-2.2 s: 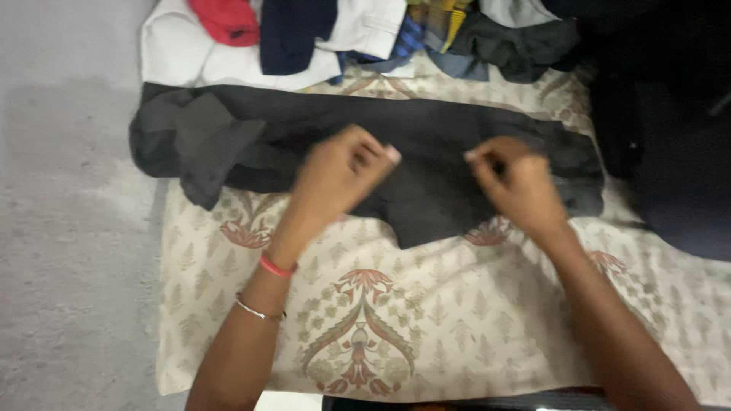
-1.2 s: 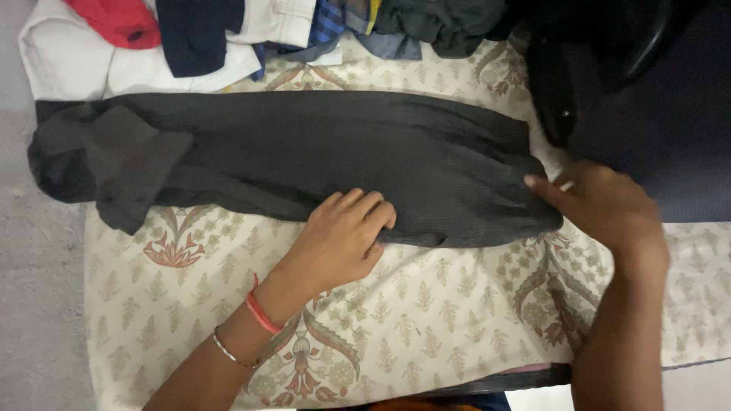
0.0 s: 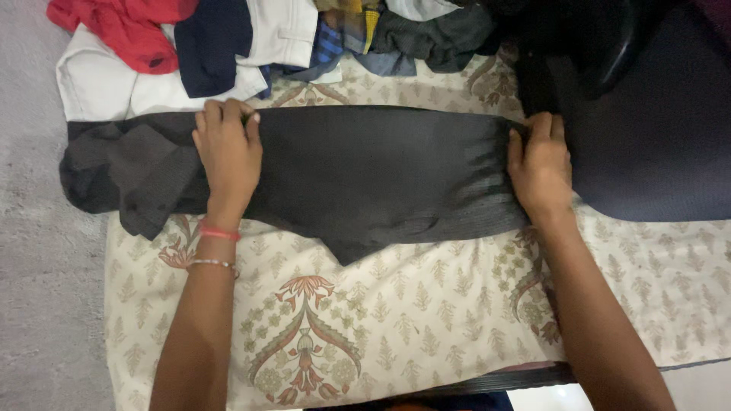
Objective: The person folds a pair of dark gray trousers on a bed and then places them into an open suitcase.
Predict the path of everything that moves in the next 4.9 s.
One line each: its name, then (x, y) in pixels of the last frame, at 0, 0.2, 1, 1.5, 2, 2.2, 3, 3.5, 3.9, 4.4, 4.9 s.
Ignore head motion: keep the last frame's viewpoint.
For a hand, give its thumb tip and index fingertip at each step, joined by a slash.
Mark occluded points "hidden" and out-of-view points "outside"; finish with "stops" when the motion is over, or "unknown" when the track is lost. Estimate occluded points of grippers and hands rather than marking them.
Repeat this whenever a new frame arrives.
dark gray trousers: (331, 171) (330, 169) (344, 158) (408, 171) (374, 175) (366, 177) (347, 173) (358, 179) (337, 178) (349, 175) (346, 173)
left hand: (255, 118)/(248, 113) (273, 108)/(267, 100) (236, 83)/(231, 76) (143, 96)/(136, 81) (353, 161)/(333, 119) (328, 152)/(303, 123) (84, 113)/(79, 111) (193, 178)/(141, 131) (68, 155)/(13, 170) (121, 165)/(110, 162) (200, 175)/(159, 152)
right hand: (515, 133)/(530, 123) (513, 136)/(530, 119) (582, 125)/(586, 103) outside (455, 141)/(476, 103) (452, 152)/(471, 119) (455, 153)/(473, 121) (453, 151)/(472, 120) (453, 149)/(470, 119) (429, 163)/(439, 135) (402, 183)/(405, 157)

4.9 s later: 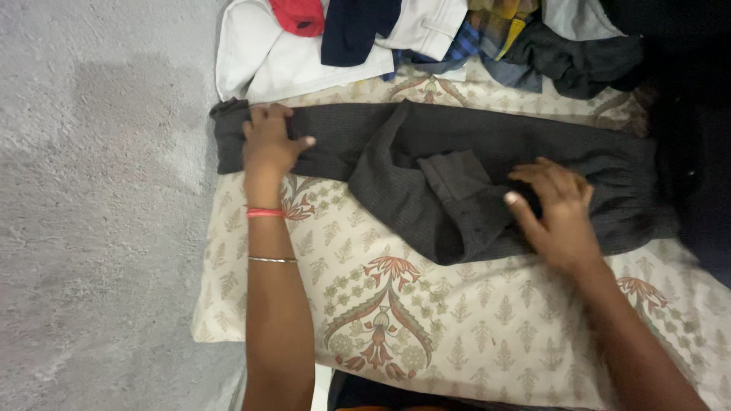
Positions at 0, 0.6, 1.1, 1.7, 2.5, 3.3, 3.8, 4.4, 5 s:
dark gray trousers: (451, 177) (450, 178) (443, 179) (416, 161) (442, 168) (446, 174) (502, 183) (477, 187) (467, 180)
left hand: (309, 145)/(280, 116) (203, 150)/(192, 130) (354, 114)/(345, 117) (243, 83)/(203, 87) (303, 147)/(247, 114) (232, 148)/(192, 141) (412, 158)/(411, 103) (424, 163)/(396, 146) (290, 103)/(253, 90)
right hand: (510, 200)/(516, 175) (480, 215)/(485, 190) (471, 200)/(477, 185) (415, 144)/(415, 126) (387, 246)/(387, 231) (389, 246)/(388, 232) (463, 170)/(426, 179) (485, 164)/(497, 140) (495, 139)/(515, 131)

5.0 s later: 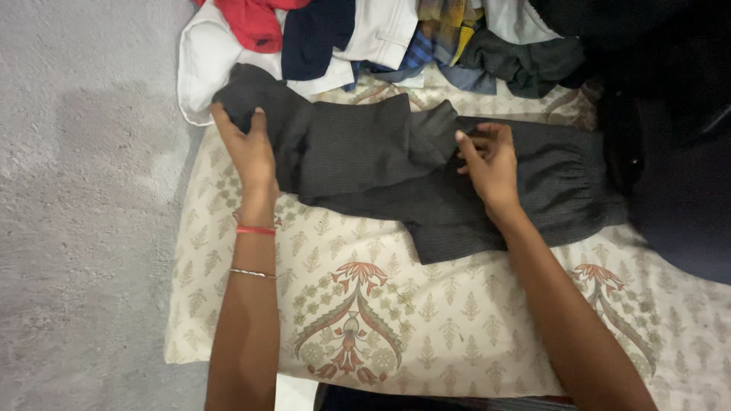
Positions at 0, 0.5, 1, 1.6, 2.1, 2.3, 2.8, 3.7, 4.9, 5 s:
dark gray trousers: (434, 177) (442, 173) (461, 175) (459, 177) (451, 182) (444, 183) (422, 214) (430, 218) (441, 220) (438, 219)
left hand: (255, 110)/(217, 99) (359, 128)/(348, 97) (389, 172)/(395, 128) (366, 194)/(332, 141) (347, 171)/(334, 168) (320, 163)/(310, 150) (285, 150)/(265, 162) (469, 249)/(477, 184) (337, 188)/(321, 181) (327, 184)/(305, 173)
right hand: (458, 136)/(477, 127) (582, 144)/(604, 137) (610, 175)/(615, 167) (573, 194)/(608, 195) (563, 202)/(609, 194) (570, 201)/(606, 187) (564, 204)/(599, 216) (549, 181)/(525, 186) (561, 202)/(602, 174) (530, 195)/(559, 171)

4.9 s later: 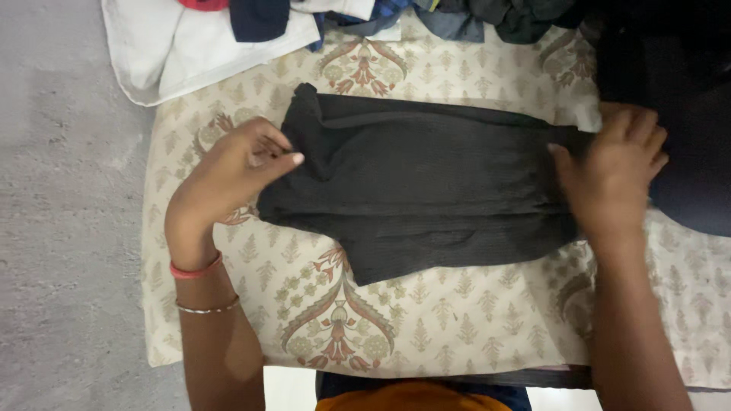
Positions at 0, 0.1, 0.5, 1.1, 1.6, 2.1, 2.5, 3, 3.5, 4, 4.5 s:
dark gray trousers: (423, 185) (419, 184) (428, 190) (438, 178) (424, 175) (421, 183) (417, 178) (410, 178) (420, 188) (409, 186) (410, 186)
left hand: (300, 160)/(284, 153) (289, 156)/(266, 145) (300, 180)/(277, 152) (294, 186)/(283, 158) (250, 188)/(251, 176) (250, 204)/(245, 201) (323, 143)/(317, 97) (317, 125)/(269, 90) (395, 147)/(369, 102) (323, 106)/(303, 80) (365, 127)/(345, 85)
right hand: (556, 153)/(603, 117) (521, 148)/(553, 117) (327, 122)/(348, 110) (293, 56)/(303, 60) (301, 75)/(307, 56) (287, 75)/(294, 66) (335, 125)/(339, 91) (437, 182)/(473, 131) (501, 140)/(513, 119) (528, 123)/(543, 126) (499, 146)/(516, 132)

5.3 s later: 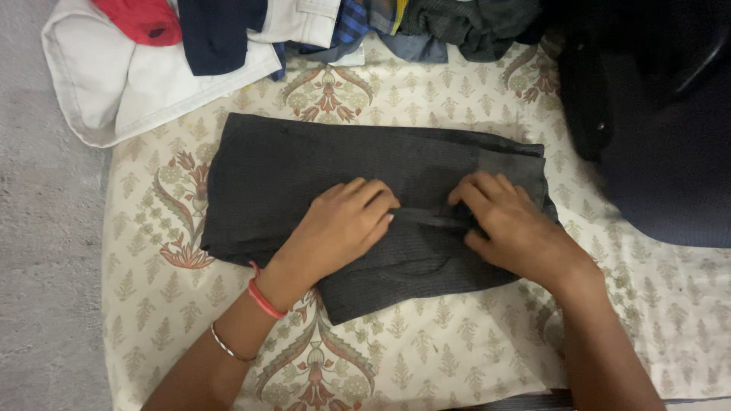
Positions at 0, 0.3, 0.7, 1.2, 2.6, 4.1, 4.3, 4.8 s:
dark gray trousers: (377, 211) (377, 214) (376, 206) (375, 202) (372, 190) (378, 183) stops
left hand: (391, 219)/(391, 207) (383, 207)/(377, 191) (329, 161)/(333, 136) (393, 320)/(394, 259) (363, 221)/(354, 200) (373, 239)/(414, 208) (406, 264)/(410, 199) (278, 175)/(228, 131)
right hand: (471, 239)/(454, 201) (506, 210)/(503, 177) (537, 164)/(524, 125) (483, 292)/(481, 252) (456, 199)/(489, 179) (467, 186)/(491, 144) (450, 206)/(480, 151) (441, 195)/(465, 141)

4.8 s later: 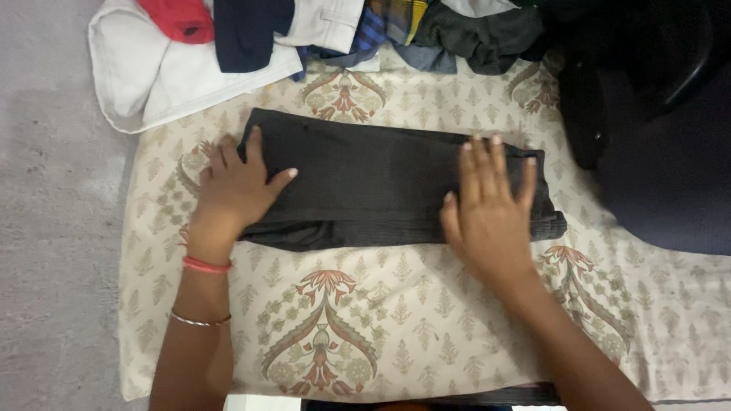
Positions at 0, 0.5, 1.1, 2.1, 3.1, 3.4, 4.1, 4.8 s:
dark gray trousers: (388, 183) (393, 191) (414, 193) (482, 191) (467, 195) (463, 194) stops
left hand: (293, 172)/(249, 129) (284, 179)/(283, 164) (342, 152)/(341, 111) (458, 258)/(492, 196) (460, 219)/(440, 168) (437, 198)/(409, 155) (442, 207)/(421, 167) (443, 207)/(409, 162)
right hand: (446, 196)/(470, 146) (404, 227)/(410, 183) (399, 212)/(387, 181) (540, 180)/(537, 147) (468, 183)/(512, 143) (479, 175)/(528, 141) (479, 181)/(527, 145) (481, 181)/(540, 148)

